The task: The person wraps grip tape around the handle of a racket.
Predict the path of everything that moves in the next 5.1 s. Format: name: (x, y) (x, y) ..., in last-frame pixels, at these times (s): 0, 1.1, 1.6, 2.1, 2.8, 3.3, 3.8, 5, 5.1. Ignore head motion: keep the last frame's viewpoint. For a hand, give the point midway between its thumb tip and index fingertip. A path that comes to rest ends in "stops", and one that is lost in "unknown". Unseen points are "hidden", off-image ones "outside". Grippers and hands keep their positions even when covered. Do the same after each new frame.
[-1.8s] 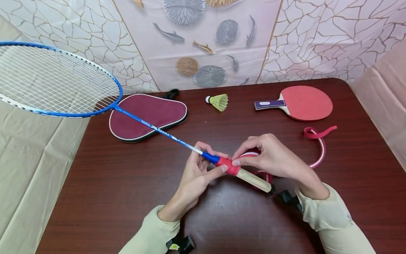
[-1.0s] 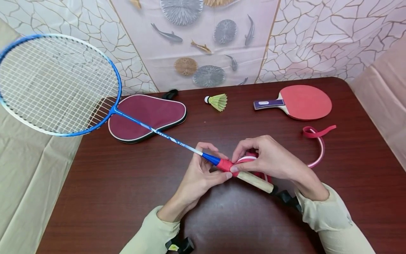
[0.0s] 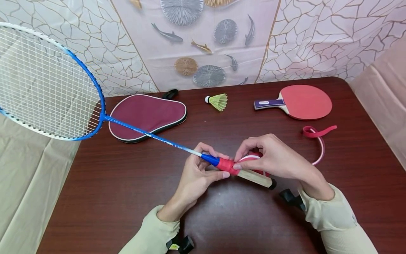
blue and white badminton racket: (128, 126) (128, 135) (127, 135) (127, 136) (125, 139) (129, 130) stops

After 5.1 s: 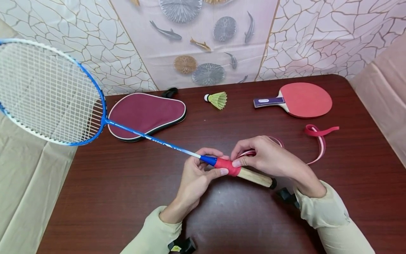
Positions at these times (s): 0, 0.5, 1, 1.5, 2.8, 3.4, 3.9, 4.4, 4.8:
blue and white badminton racket: (128, 129) (127, 128) (133, 127) (129, 135) (120, 136) (123, 134) (128, 132) (121, 133) (120, 131)
red grip tape: (246, 154) (243, 157) (240, 160) (240, 160) (246, 152) (249, 152) (247, 155) (245, 158) (244, 157)

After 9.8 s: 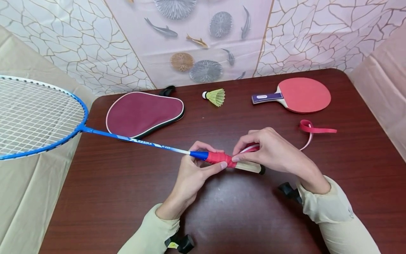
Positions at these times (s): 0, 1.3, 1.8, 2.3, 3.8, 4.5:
blue and white badminton racket: (111, 135) (107, 141) (103, 139) (109, 134) (120, 124) (119, 126)

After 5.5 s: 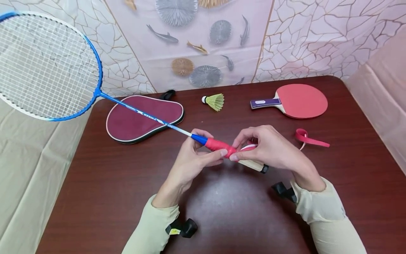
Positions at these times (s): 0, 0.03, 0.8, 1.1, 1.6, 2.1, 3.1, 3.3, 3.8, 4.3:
blue and white badminton racket: (121, 103) (121, 103) (104, 93) (106, 95) (108, 100) (114, 95) (121, 71) (119, 72) (122, 77) (119, 92)

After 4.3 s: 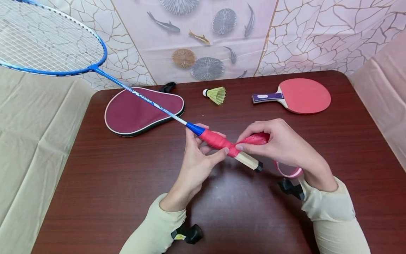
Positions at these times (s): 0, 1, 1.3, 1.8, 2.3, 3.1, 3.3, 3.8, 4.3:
blue and white badminton racket: (119, 83) (112, 78) (113, 79) (104, 77) (109, 79) (109, 99) (115, 108) (106, 95) (102, 89)
left hand: (222, 137) (223, 140) (226, 138) (226, 139) (225, 140) (228, 142) stops
right hand: (241, 147) (238, 149) (239, 151) (241, 151) (242, 151) (244, 151) (245, 151) (246, 153) (250, 153)

